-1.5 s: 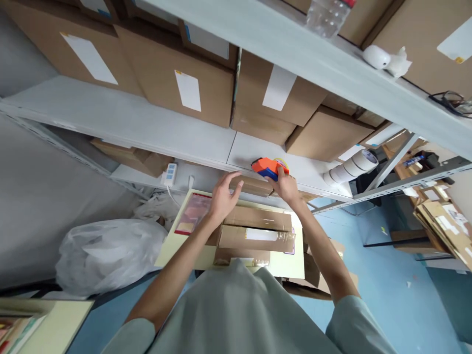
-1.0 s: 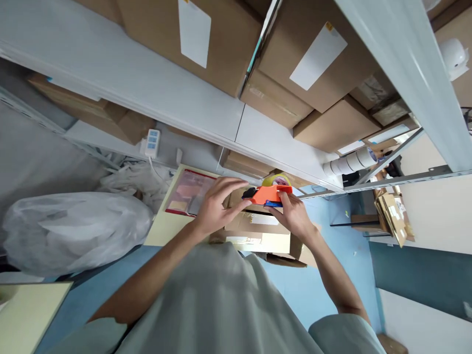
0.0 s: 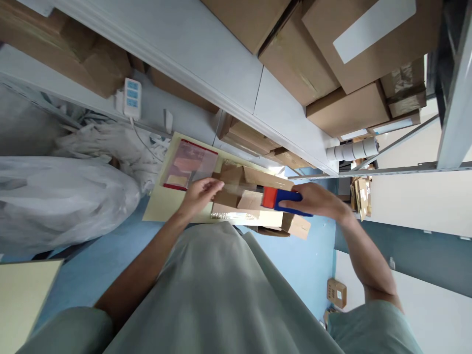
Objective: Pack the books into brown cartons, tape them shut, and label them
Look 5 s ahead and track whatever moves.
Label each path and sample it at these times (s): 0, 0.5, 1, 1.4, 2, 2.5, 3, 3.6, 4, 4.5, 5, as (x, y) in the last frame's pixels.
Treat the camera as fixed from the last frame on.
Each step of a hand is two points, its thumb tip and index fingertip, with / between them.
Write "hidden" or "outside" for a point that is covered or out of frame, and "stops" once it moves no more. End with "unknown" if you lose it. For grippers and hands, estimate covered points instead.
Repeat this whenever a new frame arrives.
orange and blue tape dispenser: (283, 200) (282, 189) (279, 189) (277, 188) (282, 195) (268, 193) (297, 196) (292, 197) (285, 199) (316, 165) (311, 139)
brown carton with white labels: (245, 195) (245, 193) (244, 192) (244, 191) (252, 194) (256, 194) (258, 192) (255, 191) (258, 193) stops
left hand: (230, 184)/(225, 188) (237, 179)/(232, 187) (248, 196)/(247, 173) (244, 190)/(246, 181) (243, 192)/(245, 181) (253, 184)/(237, 167) (255, 182)/(235, 168) (245, 182)/(225, 172) (245, 181)/(230, 176) (306, 169)/(300, 146) (306, 159)/(304, 134)
right hand: (276, 204)/(294, 206) (273, 191)/(294, 198) (270, 191)/(294, 196) (269, 191)/(293, 196) (277, 198)/(289, 203) (271, 196)/(274, 190) (301, 198)/(303, 198) (296, 199)/(297, 196) (287, 200)/(289, 200) (321, 172)/(322, 172) (317, 150)/(320, 142)

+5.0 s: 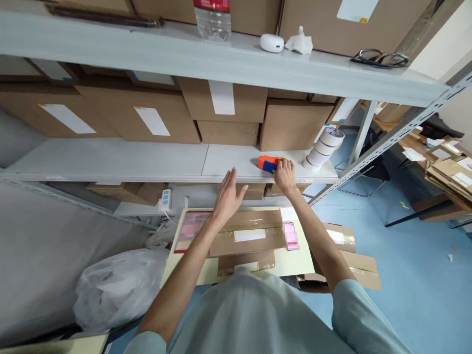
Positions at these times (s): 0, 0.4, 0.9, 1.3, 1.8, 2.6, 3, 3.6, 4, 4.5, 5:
brown carton with white labels: (248, 234) (249, 233) (251, 235) (250, 222) (246, 236) (248, 219) (248, 226) stops
left hand: (246, 185)/(236, 168) (224, 235)/(215, 235) (210, 236)/(211, 236) (209, 250)/(209, 245) (210, 252)/(212, 249) (213, 245)/(214, 243) (194, 238)/(196, 230) (217, 243)/(209, 228) (207, 235)/(205, 227) (196, 229)/(186, 231) (184, 231)/(176, 229)
right hand: (275, 169)/(279, 161) (274, 230)/(284, 225) (286, 229)/(289, 228) (288, 246)/(291, 245) (281, 247)/(280, 251) (284, 240)/(282, 240) (297, 229)/(292, 228) (285, 238)/(284, 232) (286, 236)/(288, 230) (281, 247)/(288, 239) unknown

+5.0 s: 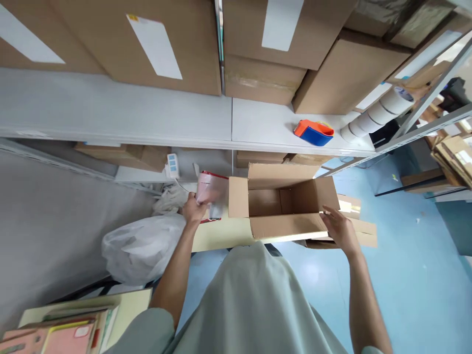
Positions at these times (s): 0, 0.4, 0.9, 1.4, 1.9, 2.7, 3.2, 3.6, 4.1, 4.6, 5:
brown carton with white labels: (284, 200) (285, 200) (280, 200) (279, 199) (282, 198) (282, 201) (280, 193) (280, 195) (277, 196) (273, 204) (272, 203)
red and pink book bundle with paper slip: (212, 194) (199, 165) (291, 185) (277, 202) (277, 198) (277, 198) hidden hidden hidden hidden hidden
left hand: (208, 200)/(199, 199) (195, 185)/(166, 180) (279, 186)/(277, 181) (271, 202)/(273, 196) (273, 201)/(267, 187) (274, 238)/(268, 202) (265, 198)/(247, 168) (261, 196)/(256, 182) (257, 197)/(254, 190) (256, 201)/(248, 199) (250, 199)/(245, 198)

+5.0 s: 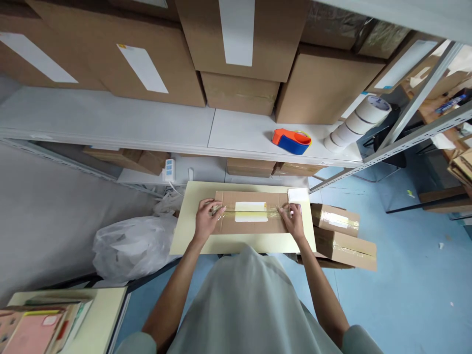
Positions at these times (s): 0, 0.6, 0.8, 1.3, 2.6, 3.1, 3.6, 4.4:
orange and blue tape dispenser: (292, 142) (290, 140) (290, 139) (263, 177) (218, 226) (221, 201) (206, 202) (255, 210)
left hand: (223, 206)/(221, 204) (234, 162)/(234, 149) (238, 164)/(240, 154) (209, 192)/(212, 179) (188, 217)/(197, 223) (209, 206)/(215, 212) (217, 216)/(211, 197) (219, 218)/(221, 206)
right hand: (280, 209)/(283, 210) (287, 147)/(296, 135) (287, 147)/(295, 136) (263, 188)/(272, 177) (211, 231)/(230, 226) (209, 206)/(234, 203) (194, 205)/(221, 201) (248, 213)/(265, 210)

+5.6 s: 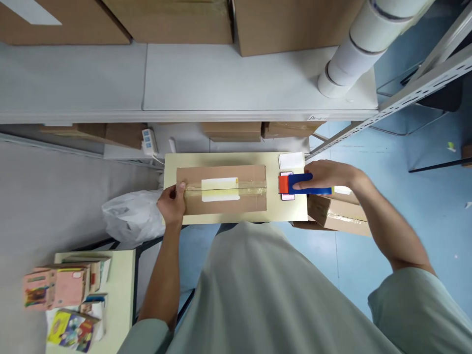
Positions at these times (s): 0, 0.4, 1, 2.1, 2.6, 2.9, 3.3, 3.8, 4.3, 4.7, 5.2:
orange and blue tape dispenser: (299, 184) (284, 186) (279, 179) hidden (265, 218) (262, 213) (262, 213) (261, 210) (248, 223) (254, 207) (260, 177)
brown carton with white labels: (221, 190) (221, 189) (223, 187) (208, 190) (202, 202) (206, 197) (206, 196) (207, 194) (209, 196) stops
left hand: (181, 184)/(180, 188) (182, 184)/(184, 190) (184, 182)/(185, 195) (183, 222)/(174, 208) (232, 209)/(236, 193) (246, 202)/(243, 184) (246, 201)/(244, 184) (247, 183)/(238, 168) (241, 177)/(240, 168) (241, 192)/(242, 181) (233, 183)/(234, 174)
right hand: (290, 191)/(313, 187) (281, 190)/(292, 187) (275, 178)/(279, 184) unknown

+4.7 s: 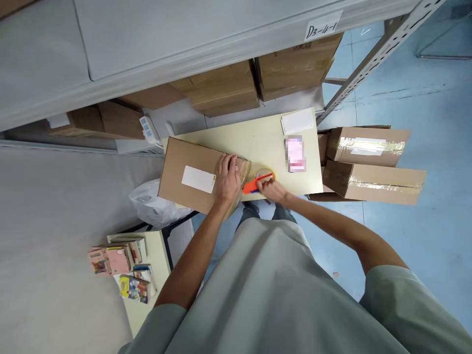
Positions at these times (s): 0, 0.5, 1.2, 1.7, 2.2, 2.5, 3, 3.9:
orange and blue tape dispenser: (258, 183) (260, 148) (238, 209) (275, 162) (268, 154) (259, 186) (259, 189) (265, 153)
left hand: (237, 167)/(237, 155) (225, 158)/(226, 148) (244, 167)/(241, 153) (248, 170)/(246, 155) (209, 139)/(195, 134) (225, 145)/(214, 141) (245, 180)/(243, 166) (245, 178)/(244, 165)
right hand: (264, 186)/(260, 183) (262, 154)/(261, 148) (243, 213)/(242, 215) (278, 169)/(275, 163) (269, 161)/(269, 152) (266, 188)/(259, 184) (266, 192)/(262, 188) (263, 160)/(263, 159)

